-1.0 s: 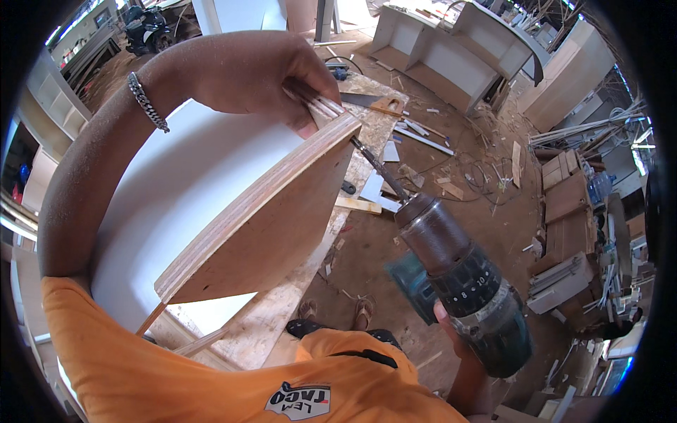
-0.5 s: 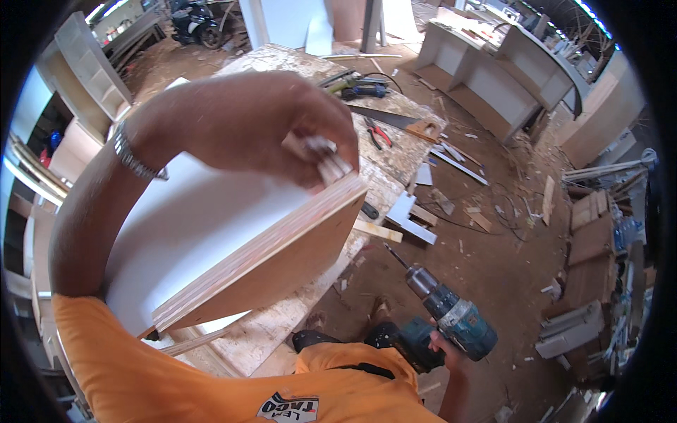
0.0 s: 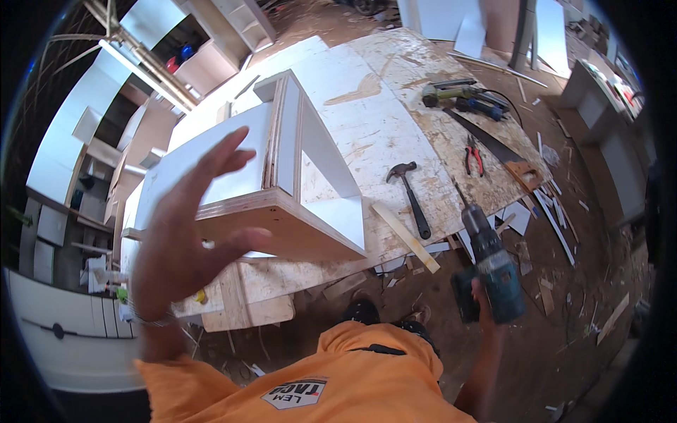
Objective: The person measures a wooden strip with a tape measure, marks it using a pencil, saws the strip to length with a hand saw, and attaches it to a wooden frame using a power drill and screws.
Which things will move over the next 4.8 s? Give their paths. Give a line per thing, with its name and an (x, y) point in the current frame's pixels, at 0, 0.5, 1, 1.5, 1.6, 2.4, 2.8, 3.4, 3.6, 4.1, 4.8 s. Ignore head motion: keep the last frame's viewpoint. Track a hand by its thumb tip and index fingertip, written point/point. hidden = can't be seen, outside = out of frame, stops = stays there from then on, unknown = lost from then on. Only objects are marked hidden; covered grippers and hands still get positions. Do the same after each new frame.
teal cordless drill: (491, 266) (468, 155) (468, 148) (457, 149) (459, 146) (460, 149) (460, 142) stops
white laminated plywood frame: (270, 185) (242, 163) (268, 165) (280, 168) (280, 173) (292, 183) (278, 185) (283, 197) (286, 197) (281, 193) (276, 197)
left hand: (280, 238)/(239, 132) (299, 206)/(250, 175) (278, 209)/(239, 188) (293, 143)/(254, 140) (286, 139)/(252, 142) (300, 165)/(273, 155) (297, 188)/(261, 174) (299, 191)/(264, 171) (299, 191)/(265, 170) (317, 178)/(268, 155) (316, 190)/(266, 180)
right hand: (473, 283)/(479, 273) (456, 166)/(460, 165) (454, 158)/(453, 159) (447, 160)/(449, 164) (448, 156)/(450, 163) (448, 156)/(449, 164) (449, 151)/(450, 163) (450, 149)/(451, 161) unknown

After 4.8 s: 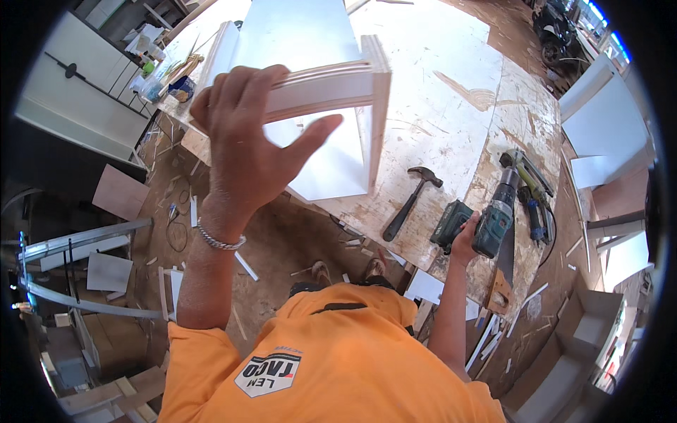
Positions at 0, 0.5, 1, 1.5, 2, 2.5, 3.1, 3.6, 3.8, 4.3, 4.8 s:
teal cordless drill: (490, 223) (494, 223) (494, 231) (486, 276) hidden hidden hidden (165, 182) (160, 181) (173, 210) (143, 241)
white laminated plywood frame: (312, 95) (325, 86) (344, 85) (329, 115) stops
left hand: (322, 117)/(291, 76) (192, 68)/(224, 95) (162, 50)/(206, 77) (148, 94)/(160, 95) (165, 143)/(172, 150) (122, 131)/(125, 134) (146, 80)/(148, 80) (166, 66)/(168, 63) (169, 66)/(170, 64) (153, 53)/(156, 50) (148, 158)/(153, 160)
right hand: (476, 212)/(468, 220) (478, 213)/(468, 224) (478, 221)/(473, 225) (471, 265)/(474, 266) (277, 255)/(283, 256) (219, 189)/(225, 189) (180, 179)/(187, 180) (164, 175)/(171, 178) (158, 176)/(166, 180) (164, 207)/(171, 217) (141, 226)/(150, 234)

